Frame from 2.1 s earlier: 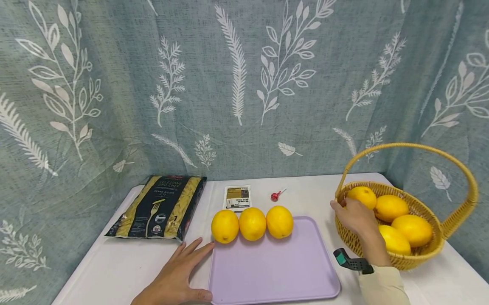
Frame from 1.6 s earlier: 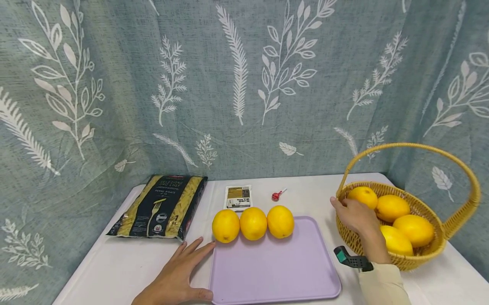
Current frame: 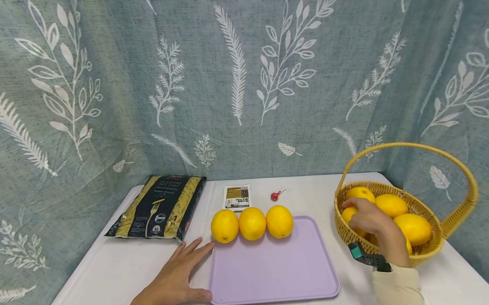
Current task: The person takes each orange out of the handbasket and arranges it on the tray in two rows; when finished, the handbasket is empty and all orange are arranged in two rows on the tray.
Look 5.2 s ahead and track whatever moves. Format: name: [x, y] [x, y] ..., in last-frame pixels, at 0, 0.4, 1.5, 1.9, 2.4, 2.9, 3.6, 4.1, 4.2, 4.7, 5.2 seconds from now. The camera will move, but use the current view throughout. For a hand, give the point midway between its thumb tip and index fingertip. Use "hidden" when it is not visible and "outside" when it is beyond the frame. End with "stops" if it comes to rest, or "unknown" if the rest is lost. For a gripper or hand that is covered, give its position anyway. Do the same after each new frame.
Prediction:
yellow-orange citrus fruit: [354, 219] [354, 218] [354, 205] [352, 203] [343, 200] [331, 200] [315, 205] [306, 214] [306, 216] [305, 219] [307, 222]
right hand: [335, 213] [338, 213] [340, 197] [336, 192] [329, 189] [317, 187] [303, 193] [295, 202] [293, 203] stops

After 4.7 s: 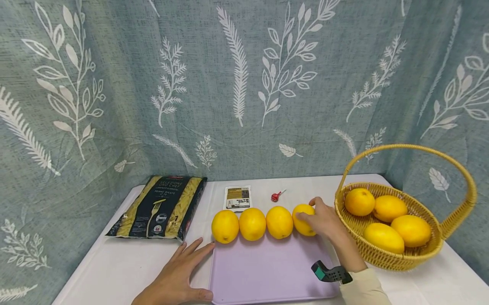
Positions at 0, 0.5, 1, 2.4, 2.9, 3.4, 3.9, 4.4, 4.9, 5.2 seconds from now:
yellow-orange citrus fruit: [360, 202] [360, 202] [360, 202] [360, 202] [358, 202] [357, 202] [355, 208] [352, 210] [354, 206] [355, 205]
right hand: [292, 208] [293, 206] [292, 208] [322, 189] [340, 189] [343, 190] [337, 200] [333, 202] [336, 197] [338, 194]

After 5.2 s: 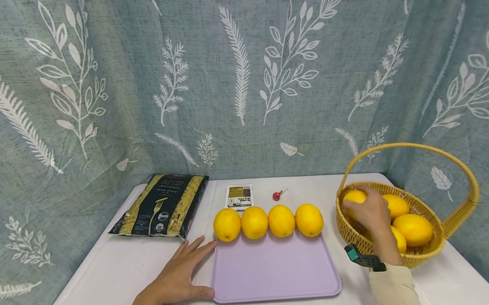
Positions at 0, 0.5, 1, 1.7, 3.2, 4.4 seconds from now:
yellow-orange citrus fruit: [356, 203] [354, 199] [341, 198] [319, 194] [272, 217] [248, 244]
right hand: [339, 193] [336, 188] [324, 187] [304, 185] [255, 208] [231, 233]

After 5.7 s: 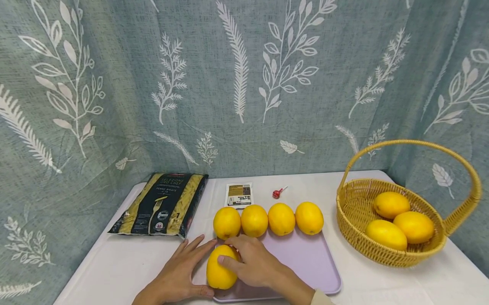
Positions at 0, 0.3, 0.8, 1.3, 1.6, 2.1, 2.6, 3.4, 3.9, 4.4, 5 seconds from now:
right hand: [213, 247] [214, 247] [215, 243] [217, 243] [214, 247] [214, 252] [214, 248] [216, 248] [215, 247] [220, 241] [240, 221]

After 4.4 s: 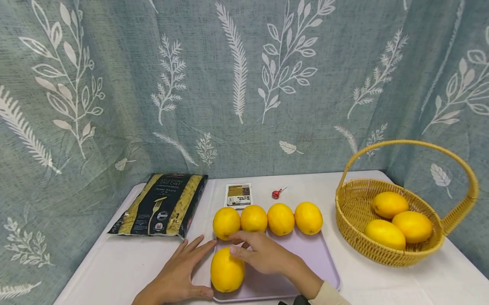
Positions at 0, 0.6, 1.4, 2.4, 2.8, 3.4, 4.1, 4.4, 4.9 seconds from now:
yellow-orange citrus fruit: [390, 205] [390, 205] [390, 205] [390, 205] [385, 204] [384, 205] [364, 207] [359, 207] [358, 209]
right hand: [220, 241] [239, 221] [292, 189] [363, 178] [366, 185] [370, 189] [353, 195] [344, 199] [342, 203]

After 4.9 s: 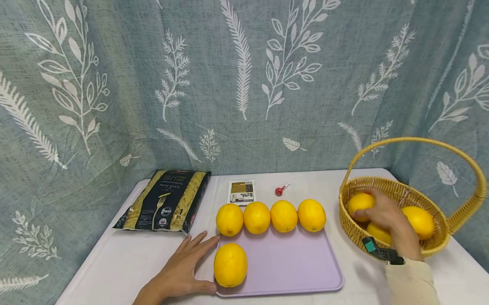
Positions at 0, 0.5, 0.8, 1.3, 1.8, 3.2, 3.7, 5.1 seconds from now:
yellow-orange citrus fruit: [362, 207] [364, 203] [366, 196] [368, 189] [365, 181] [313, 192] [294, 205] [263, 246]
right hand: [345, 200] [348, 194] [353, 186] [355, 180] [353, 173] [299, 186] [281, 200] [250, 244]

